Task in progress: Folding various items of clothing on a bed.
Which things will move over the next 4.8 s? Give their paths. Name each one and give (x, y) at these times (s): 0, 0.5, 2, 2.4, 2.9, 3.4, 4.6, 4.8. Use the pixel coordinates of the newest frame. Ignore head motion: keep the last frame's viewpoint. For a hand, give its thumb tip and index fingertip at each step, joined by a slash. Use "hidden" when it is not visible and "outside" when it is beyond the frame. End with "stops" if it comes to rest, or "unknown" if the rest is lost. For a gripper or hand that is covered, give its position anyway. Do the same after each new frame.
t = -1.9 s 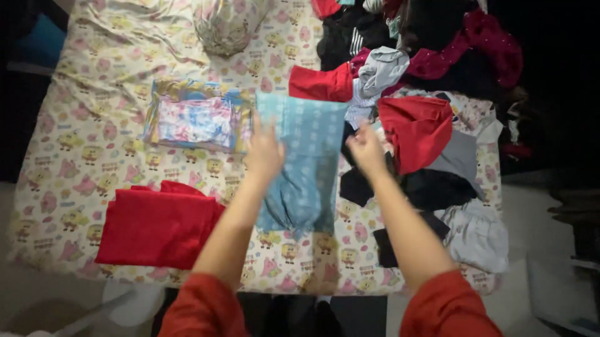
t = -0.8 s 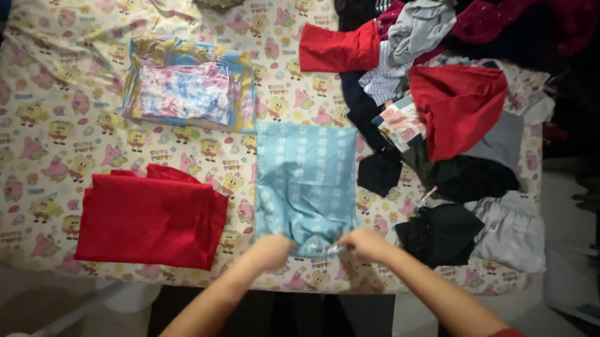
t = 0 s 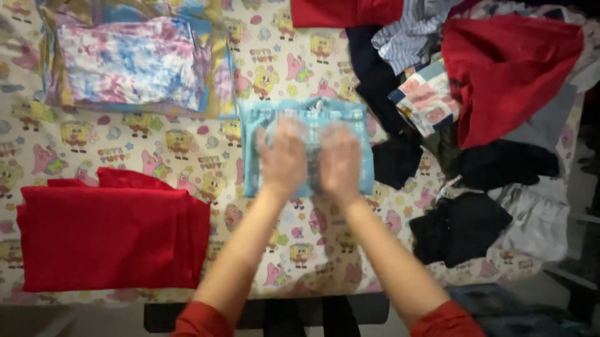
light blue patterned garment: (307, 150) (309, 154) (341, 140) (333, 136) (333, 152) (253, 156) (131, 152) (131, 152)
left hand: (299, 145)/(292, 131) (314, 158)/(305, 130) (343, 160)/(344, 135) (342, 167)/(336, 137) (300, 166)/(297, 162) (207, 163)/(194, 143) (339, 167)/(311, 115) (346, 168)/(312, 114)
right hand: (321, 154)/(325, 130) (318, 147)/(333, 124) (349, 127)/(350, 118) (307, 133)/(317, 98) (342, 135)/(341, 117) (289, 153)/(295, 133) (406, 95)/(410, 85) (388, 50)/(404, 29)

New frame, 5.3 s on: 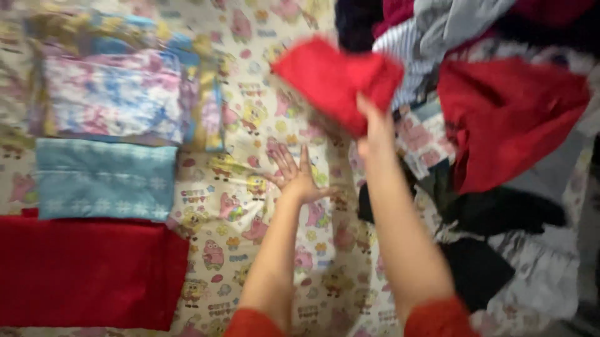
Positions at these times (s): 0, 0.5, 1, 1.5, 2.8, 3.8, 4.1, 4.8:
small folded red shorts: (339, 82) (299, 191) (94, 199) (108, 187) stops
loose red garment: hidden hidden hidden hidden outside (353, 188) (433, 323) outside
left hand: (332, 190)/(299, 143) (283, 196)/(280, 186) (65, 225)/(53, 209) (258, 174)/(225, 128) (292, 109)/(241, 74) (306, 180)/(291, 150) outside/(332, 256) outside
right hand: (360, 99)/(369, 81) (314, 223)/(317, 206) (304, 233)/(299, 223) (301, 212)/(307, 192) outside (408, 205)/(381, 192) outside/(523, 295) outside

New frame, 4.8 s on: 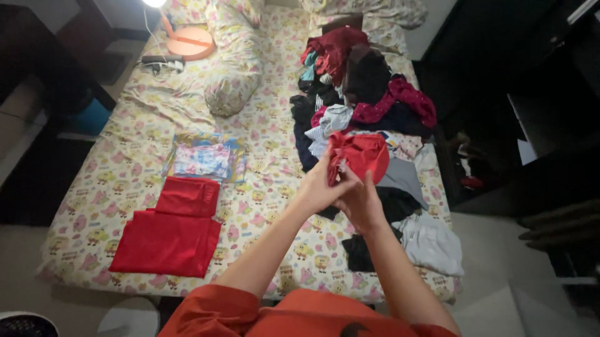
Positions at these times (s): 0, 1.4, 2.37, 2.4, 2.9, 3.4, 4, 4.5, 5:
loose red garment: (345, 161) (311, 214) (341, 216) (341, 217) (348, 211) (361, 212) (343, 214) (296, 178) (327, 216)
left hand: (348, 180)/(330, 143) (311, 162)/(315, 148) (313, 192)/(316, 180) (307, 186)/(310, 178) (330, 208)/(335, 196) (350, 211)/(338, 192) (348, 174)/(356, 158) (210, 73)/(209, 60) (258, 142)/(256, 139)
right hand: (369, 172)/(341, 164) (320, 209)/(332, 178) (367, 174)/(365, 167) (370, 174)/(367, 167) (373, 167)/(371, 156) (380, 173)/(379, 144) (365, 190)/(376, 154) (368, 235)/(372, 225) (409, 188)/(415, 181)

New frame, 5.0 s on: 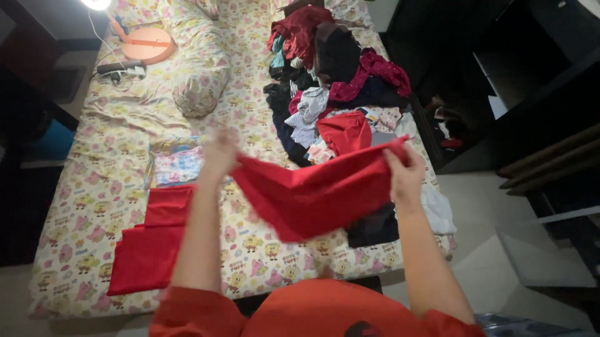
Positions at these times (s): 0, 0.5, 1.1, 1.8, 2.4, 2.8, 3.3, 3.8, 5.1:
loose red garment: (314, 195) (348, 212) (359, 179) (344, 190) (320, 185) (334, 201) (340, 192) (338, 196) (337, 200)
left hand: (232, 134)/(230, 131) (309, 163)/(306, 155) (318, 194)/(321, 188) (278, 152)/(283, 138) (290, 165)/(288, 161) (300, 172)/(309, 163) (307, 174)/(315, 168) (299, 169)/(307, 163) (314, 163)/(314, 162)
right hand: (387, 153)/(392, 145) (338, 198)/(342, 176) (371, 154)/(365, 145) (406, 175)/(401, 170) (361, 157)/(356, 146) (375, 164)/(369, 155) (379, 168)/(377, 165) (380, 179)/(374, 176) (362, 155)/(346, 148)

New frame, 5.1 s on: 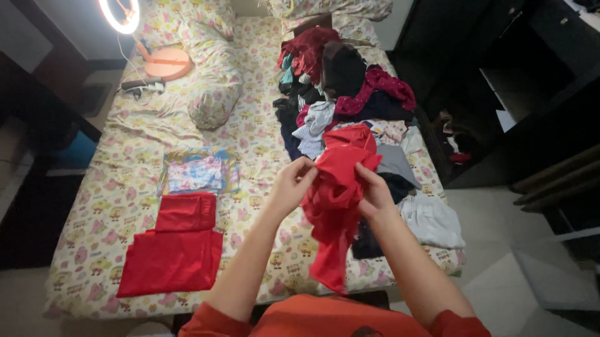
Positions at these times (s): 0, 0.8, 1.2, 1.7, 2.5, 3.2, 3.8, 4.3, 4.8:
loose red garment: (336, 208) (324, 211) (321, 216) (340, 187) (355, 207) (330, 230) (313, 225) (332, 226) (339, 219)
left hand: (314, 171)/(315, 170) (290, 151)/(289, 166) (293, 144)/(288, 154) (292, 175)/(292, 170) (318, 190)/(313, 177) (305, 181)/(307, 177) (291, 161)/(291, 167) (306, 171)/(302, 174) (308, 164)/(310, 161)
right hand: (361, 164)/(345, 158) (334, 196)/(325, 173) (352, 200)/(321, 170) (389, 159)/(374, 149) (371, 165)/(359, 160) (341, 207)/(332, 191) (333, 204)/(317, 179) (353, 206)/(339, 175) (369, 180)/(351, 170)

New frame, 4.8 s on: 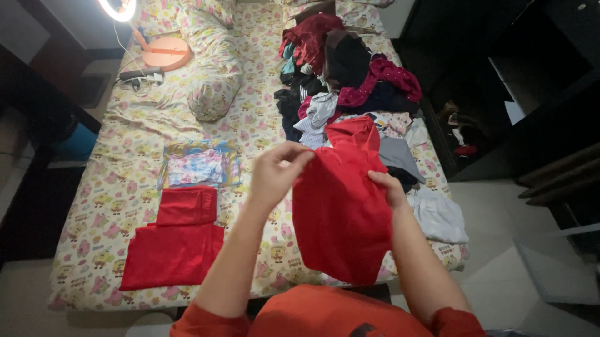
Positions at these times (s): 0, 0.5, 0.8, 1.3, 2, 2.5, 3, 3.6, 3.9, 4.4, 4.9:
loose red garment: (341, 213) (293, 193) (267, 173) (299, 175) (293, 210) (242, 227) (281, 204) (311, 186) (330, 179) (304, 201) (342, 221)
left hand: (310, 157)/(312, 154) (284, 102)/(268, 112) (184, 82)/(161, 103) (184, 125)/(161, 116) (299, 127)/(299, 121) (139, 180)/(99, 152) (275, 178)/(267, 152) (272, 163)/(277, 150) (288, 191)/(293, 184) (228, 150)/(238, 142) (329, 179)/(319, 157)
right hand: (372, 174)/(354, 163) (342, 183)/(344, 167) (374, 170)/(371, 163) (399, 116)/(394, 110) (349, 196)/(362, 183) (315, 158)/(303, 158) (287, 171)/(303, 137) (337, 170)/(341, 145) (380, 153)/(379, 141) (393, 189)/(372, 179) (345, 178)/(335, 160)

